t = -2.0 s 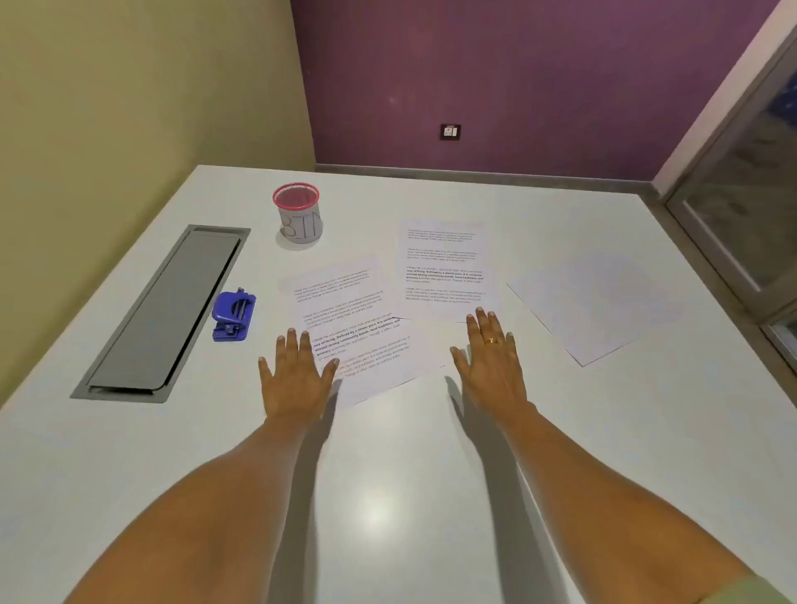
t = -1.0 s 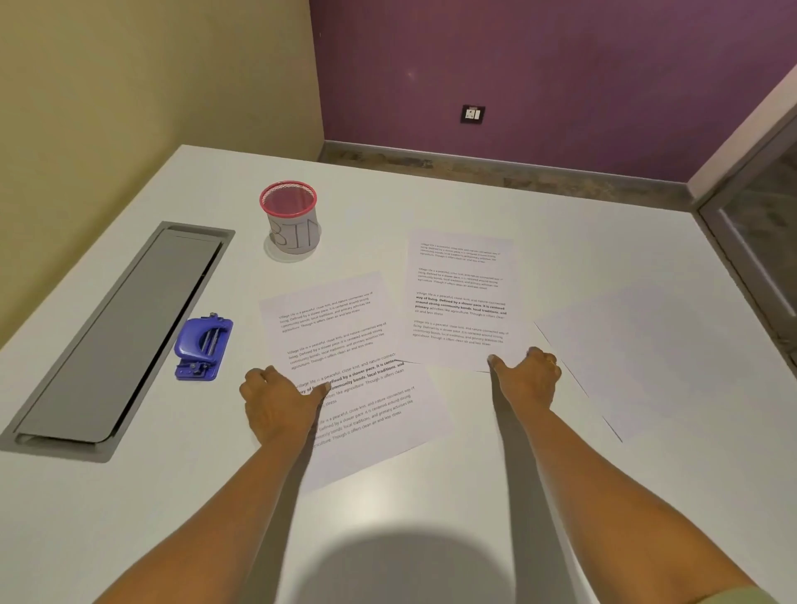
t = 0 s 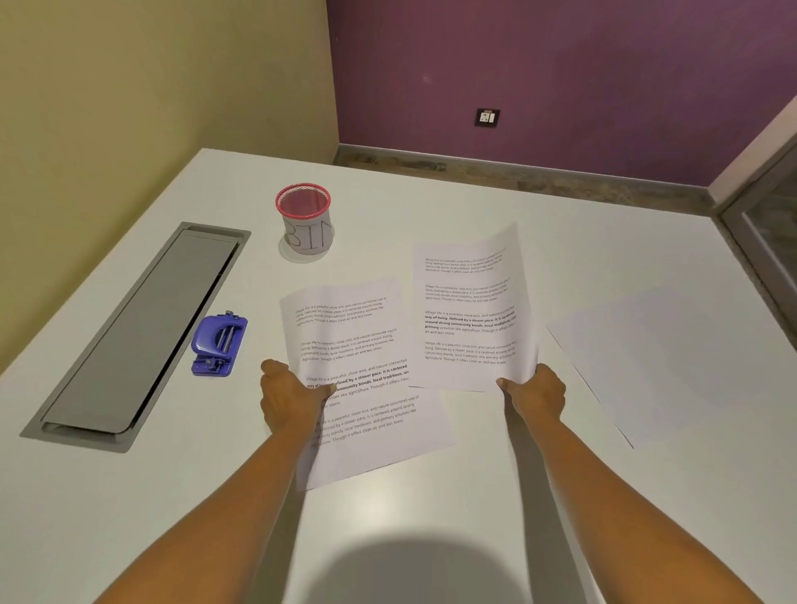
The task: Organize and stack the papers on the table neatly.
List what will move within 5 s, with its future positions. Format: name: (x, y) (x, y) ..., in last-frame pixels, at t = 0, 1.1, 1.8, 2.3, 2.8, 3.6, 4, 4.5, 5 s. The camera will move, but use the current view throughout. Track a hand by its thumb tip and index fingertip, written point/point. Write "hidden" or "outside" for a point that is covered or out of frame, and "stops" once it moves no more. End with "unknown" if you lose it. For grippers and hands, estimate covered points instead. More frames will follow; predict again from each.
printed paper sheet: (359, 376) (380, 409) (399, 408) (393, 398) (384, 400) (393, 412) (403, 418) (394, 435) hidden
printed paper sheet: (471, 314) (524, 336) (416, 384) (405, 375) (395, 376) (406, 385) (415, 397) (384, 411) hidden
printed paper sheet: (655, 361) (655, 361) (655, 361) (660, 359) (576, 354) (577, 378) (582, 367) (465, 390) (439, 407)
left hand: (336, 388)/(285, 372) (317, 407)/(298, 439) (357, 427)/(341, 393) (345, 416)/(329, 386) (333, 418)/(315, 388) (337, 428)/(323, 399) (346, 435)/(331, 403) (348, 457)/(335, 427) (353, 454)/(350, 440)
right hand: (499, 381)/(525, 380) (571, 428)/(582, 424) (495, 459)/(515, 449) (591, 424)/(619, 404) (624, 454)/(601, 444) (618, 463)/(663, 464) (656, 426)/(666, 414) (468, 483)/(452, 478) (391, 489)/(378, 474)

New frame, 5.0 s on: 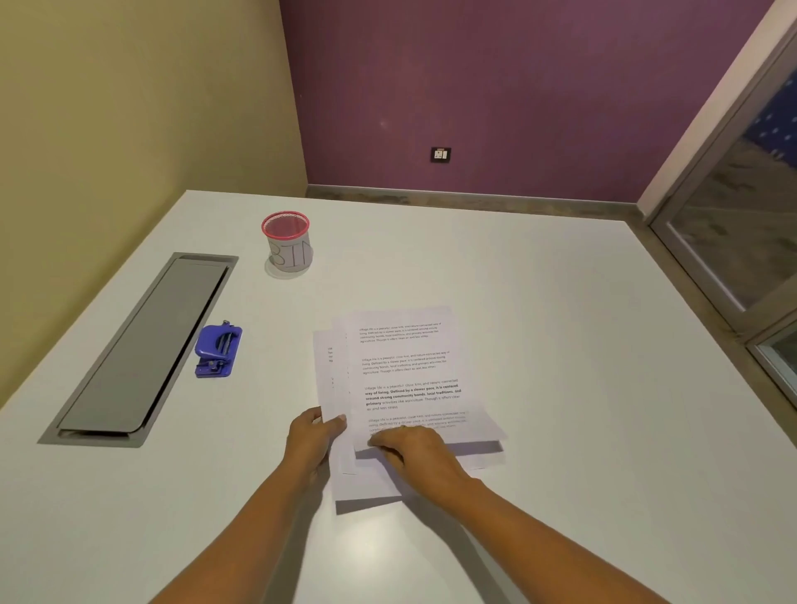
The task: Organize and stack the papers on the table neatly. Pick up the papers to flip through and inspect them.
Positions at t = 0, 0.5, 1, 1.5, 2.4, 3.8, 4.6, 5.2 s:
printed paper sheet: (413, 377) (407, 385) (436, 380) (449, 377) (429, 352) (426, 318) (420, 324) (418, 325)
left hand: (345, 422)/(341, 415) (352, 421)/(334, 393) (351, 411)/(347, 371) (356, 374)/(352, 340) (377, 340)/(375, 320) (360, 326)/(362, 311) (343, 343)/(342, 327) (343, 338)/(341, 319)
right hand: (379, 442)/(367, 435) (423, 420)/(423, 410) (478, 382)/(466, 389) (482, 377)/(477, 357) (459, 352)/(466, 330) (464, 336)/(470, 323) (472, 341)/(473, 329) (473, 339)/(475, 326)

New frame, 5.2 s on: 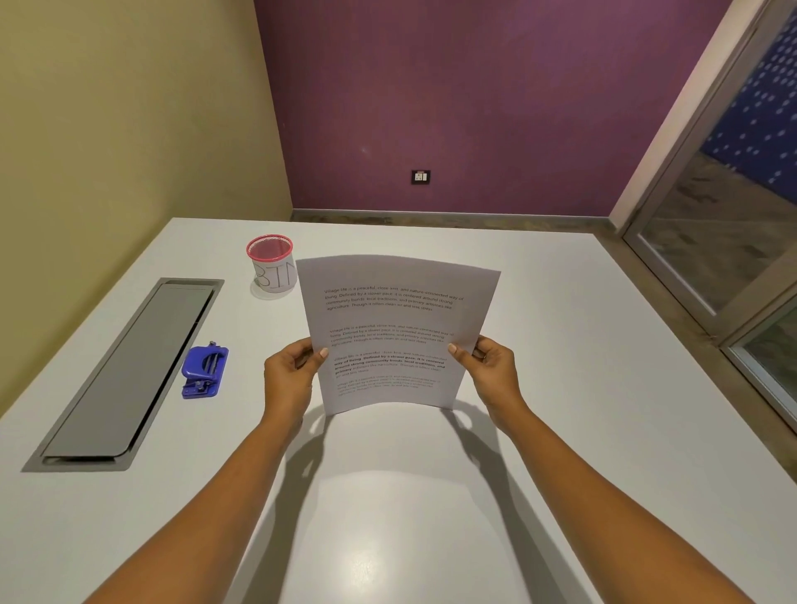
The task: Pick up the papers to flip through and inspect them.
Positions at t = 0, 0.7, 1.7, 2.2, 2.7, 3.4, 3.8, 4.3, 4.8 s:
printed paper sheet: (394, 333) (375, 334) (402, 360) (400, 360) (398, 357) (397, 359) (401, 358) (392, 371) (401, 350)
left hand: (326, 351)/(323, 333) (319, 348)/(318, 340) (287, 354)/(277, 339) (295, 369)/(293, 357) (295, 357)/(292, 342) (302, 368)/(301, 354) (308, 367)/(304, 350) (309, 369)/(311, 358) (320, 380)/(322, 369)
right hand: (449, 346)/(450, 334) (454, 384)/(472, 387) (495, 361)/(489, 349) (495, 352)/(493, 339) (491, 359)/(490, 349) (488, 364)/(488, 357) (489, 365)/(494, 352) (463, 401)/(469, 408) (449, 390)/(447, 390)

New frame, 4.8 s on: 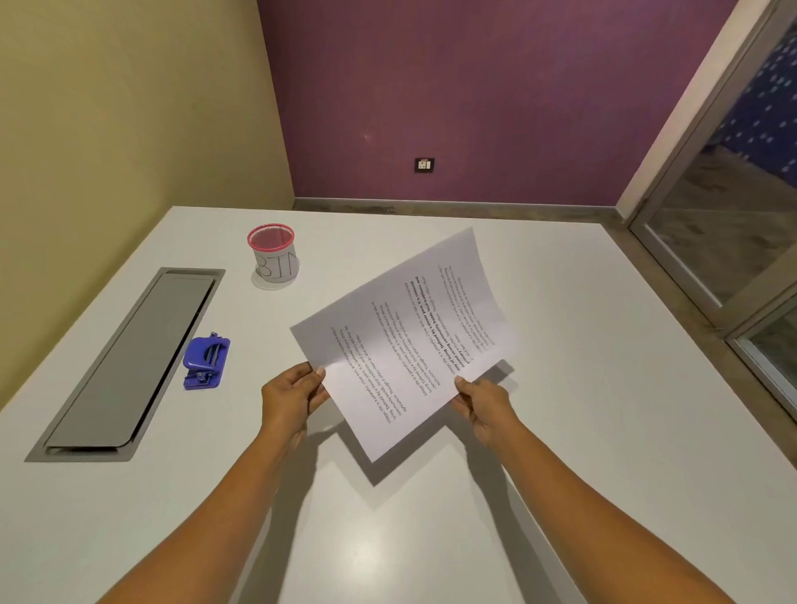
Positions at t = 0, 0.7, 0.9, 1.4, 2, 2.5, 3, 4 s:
printed paper sheet: (405, 342) (416, 309) (420, 306) (414, 317) (411, 325) (408, 326) (414, 325) (371, 325)
left hand: (322, 372)/(324, 361) (328, 322)/(335, 312) (332, 327)/(337, 315) (335, 333)/(340, 321) (336, 343)/(338, 326) (336, 346)/(335, 327) (344, 340)/(337, 316) (317, 352)/(315, 356)
right hand: (453, 383)/(451, 382) (477, 332)/(472, 326) (482, 325)/(479, 322) (476, 334)/(472, 333) (473, 341)/(471, 335) (470, 342)/(471, 334) (466, 346)/(473, 332) (447, 379)/(435, 381)

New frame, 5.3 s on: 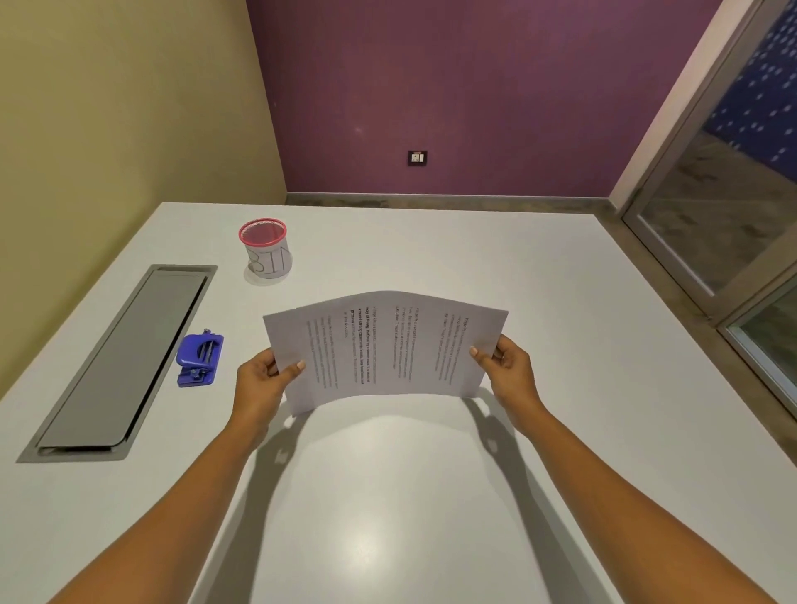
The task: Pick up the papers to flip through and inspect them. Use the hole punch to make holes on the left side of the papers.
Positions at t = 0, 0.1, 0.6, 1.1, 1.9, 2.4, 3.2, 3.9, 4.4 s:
printed paper sheet: (387, 345) (388, 345) (391, 351) (389, 356) (365, 349) (376, 358) (354, 352) (345, 362) (357, 370)
left hand: (302, 363)/(297, 344) (301, 363)/(297, 345) (302, 361)/(301, 345) (302, 363)/(303, 353) (306, 379)/(304, 368) (334, 406)/(326, 404) (206, 369)/(203, 359) (191, 347)/(176, 358) (204, 345)/(189, 351)
right hand: (473, 345)/(472, 330) (475, 348)/(473, 335) (478, 350)/(479, 335) (484, 360)/(500, 336) (429, 384)/(420, 413) (436, 384)/(434, 371) (406, 375)/(408, 358) (396, 379)/(393, 364) (405, 376)/(408, 360)

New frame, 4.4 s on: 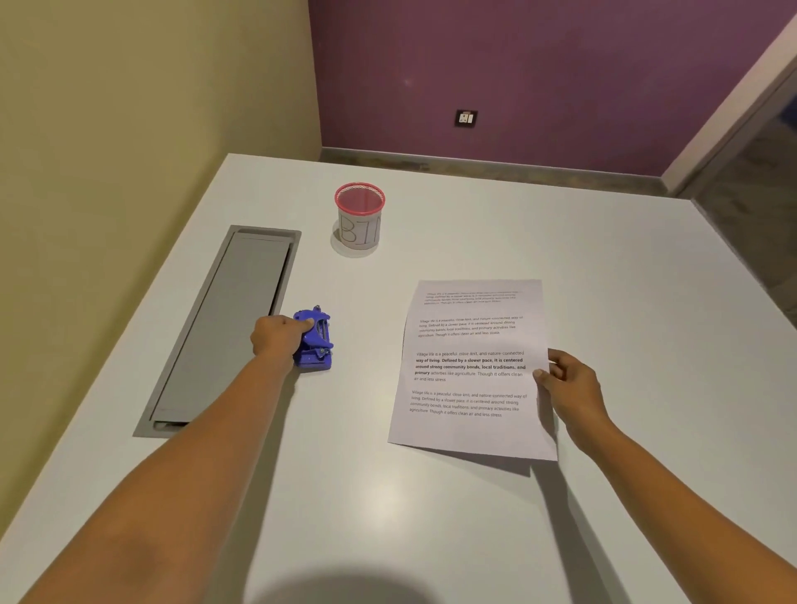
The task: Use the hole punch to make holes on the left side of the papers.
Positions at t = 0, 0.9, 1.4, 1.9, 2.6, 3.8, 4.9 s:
printed paper sheet: (476, 361) (540, 335) (540, 338) (541, 331) (514, 343) (506, 353) (502, 360)
blue hole punch: (313, 339) (419, 333) (453, 329) (446, 329) (449, 329) (445, 336) (443, 339)
left hand: (312, 322)/(301, 329) (413, 323)/(407, 325) (449, 319)/(437, 318) (443, 319)/(428, 317) (447, 321)/(437, 316) (444, 324)/(426, 317) (431, 330)/(430, 330)
right hand: (537, 374)/(535, 355) (603, 367)/(602, 346) (603, 368)/(601, 349) (602, 362)/(602, 343) (574, 365)/(569, 347) (565, 375)/(559, 359) (569, 362)/(565, 348)

